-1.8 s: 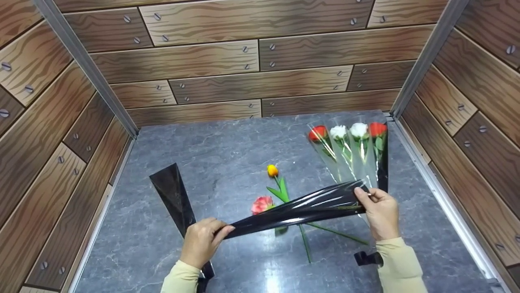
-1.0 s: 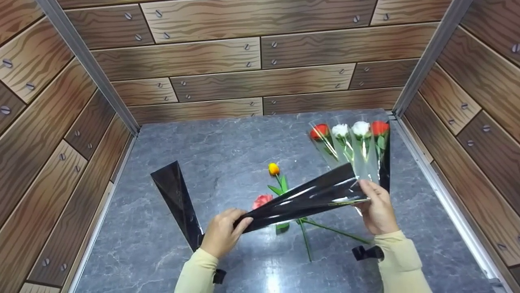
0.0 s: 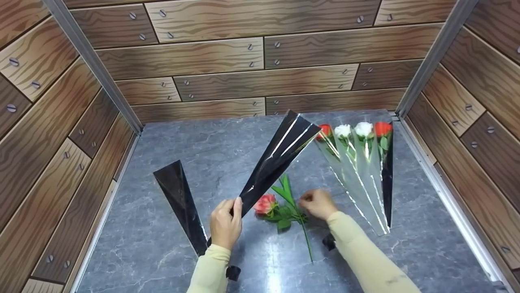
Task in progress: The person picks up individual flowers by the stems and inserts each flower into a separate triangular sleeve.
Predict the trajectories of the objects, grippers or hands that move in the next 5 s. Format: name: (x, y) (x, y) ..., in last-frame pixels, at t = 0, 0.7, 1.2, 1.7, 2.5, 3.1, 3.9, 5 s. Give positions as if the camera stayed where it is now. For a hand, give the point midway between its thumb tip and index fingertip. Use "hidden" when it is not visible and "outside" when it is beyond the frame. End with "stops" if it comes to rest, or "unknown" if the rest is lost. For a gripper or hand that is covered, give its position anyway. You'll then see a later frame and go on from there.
black triangular flower sleeve: (266, 173) (271, 180) (276, 191) (276, 199) (273, 208) (273, 208) (276, 207) (289, 207)
yellow tulip: (294, 206) (292, 198) (309, 190) (343, 163) (372, 149) (371, 149) (356, 153) (324, 162)
left hand: (247, 207) (251, 209) (253, 216) (249, 222) (244, 229) (243, 229) (247, 228) (263, 222)
right hand: (306, 203) (304, 206) (320, 194) (350, 174) (378, 157) (378, 156) (364, 161) (339, 172)

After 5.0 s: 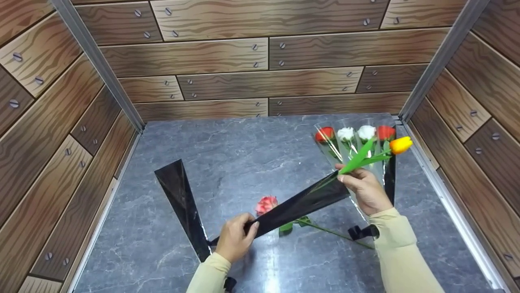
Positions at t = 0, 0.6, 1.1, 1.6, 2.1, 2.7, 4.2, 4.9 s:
black triangular flower sleeve: (291, 210) (292, 213) (291, 205) (290, 196) (292, 196) (294, 204) (287, 197) (288, 201)
yellow tulip: (343, 172) (336, 179) (345, 173) (346, 174) (347, 182) (342, 184) (315, 187) (303, 196)
left hand: (265, 224) (265, 221) (272, 209) (278, 203) (280, 204) (282, 212) (279, 207) (283, 206)
right hand: (342, 176) (337, 184) (346, 177) (347, 180) (339, 186) (334, 190) (365, 157) (352, 160)

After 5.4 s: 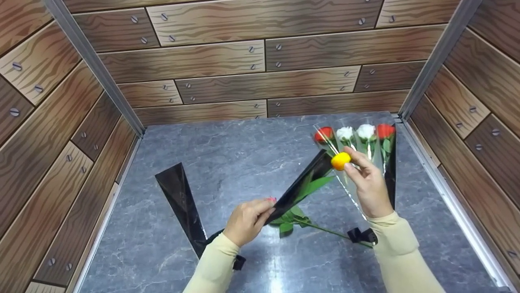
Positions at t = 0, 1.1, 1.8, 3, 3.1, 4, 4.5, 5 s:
black triangular flower sleeve: (288, 200) (297, 184) (318, 182) (313, 190) (315, 190) (325, 188) (336, 185) (338, 183)
yellow tulip: (301, 196) (297, 192) (328, 182) (313, 169) (313, 169) (319, 168) (325, 167) (326, 167)
left hand: (282, 209) (291, 195) (300, 225) (325, 227) (328, 229) (349, 234) (359, 224) (353, 224)
right hand: (349, 160) (345, 159) (362, 145) (320, 187) (321, 186) (330, 183) (341, 176) (349, 172)

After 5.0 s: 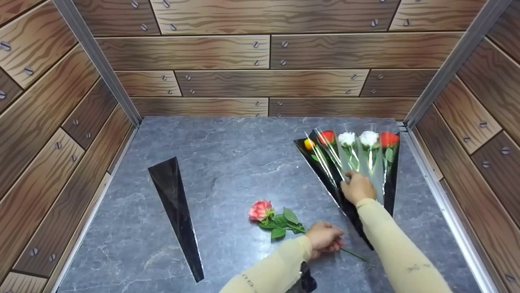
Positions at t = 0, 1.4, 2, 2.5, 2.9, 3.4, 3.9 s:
black triangular flower sleeve: (336, 190) (341, 218) stops
black triangular flower sleeve: (178, 210) (175, 210) (175, 211) (201, 217) (249, 220) (287, 232) (293, 236)
left hand: (348, 235) (190, 240) (190, 238) (217, 224) (265, 222) (300, 248) (286, 252)
right hand: (348, 180) (366, 230) (368, 233) (342, 232) (305, 228) (293, 226) (328, 211)

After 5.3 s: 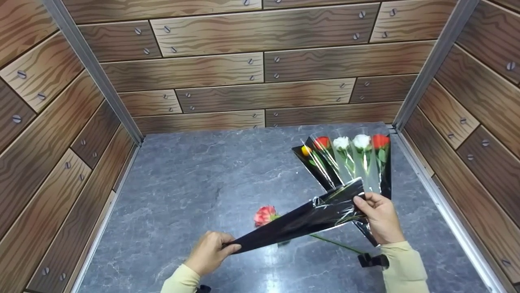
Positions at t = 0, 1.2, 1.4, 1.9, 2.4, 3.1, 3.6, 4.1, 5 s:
black triangular flower sleeve: (291, 225) (283, 224) (281, 227) (278, 226) (260, 214) (256, 202) (256, 204) (253, 208) (248, 220)
pink rose: (309, 235) (309, 235) (309, 235) (309, 235) (309, 235) (309, 235) (304, 230) (325, 196) (379, 164)
left hand: (247, 250) (255, 224) (266, 227) (260, 230) (248, 224) (246, 214) (246, 212) (244, 214) (237, 224)
right hand: (359, 201) (346, 203) (341, 205) (344, 206) (333, 212) (320, 235) (319, 235) (328, 208) (369, 171)

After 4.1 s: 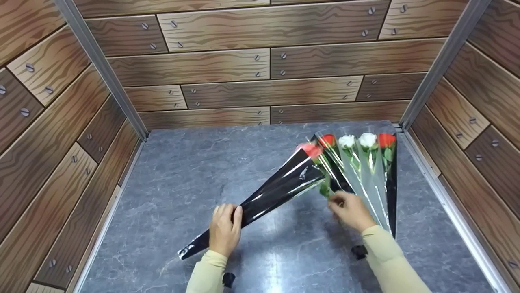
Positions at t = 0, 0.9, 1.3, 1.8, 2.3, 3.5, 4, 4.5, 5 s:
black triangular flower sleeve: (258, 205) (253, 216) (254, 216) (262, 215) (273, 216) (274, 207) (283, 218) (283, 222) (282, 223)
pink rose: (331, 194) (389, 163) (390, 162) (367, 169) (349, 175) (348, 190) (346, 189) (341, 185) (341, 185)
left hand: (248, 211) (242, 221) (243, 221) (250, 218) (261, 219) (265, 212) (276, 226) (274, 231) (272, 232)
right hand: (333, 206) (376, 170) (377, 168) (352, 177) (339, 182) (338, 193) (336, 194) (348, 180) (362, 169)

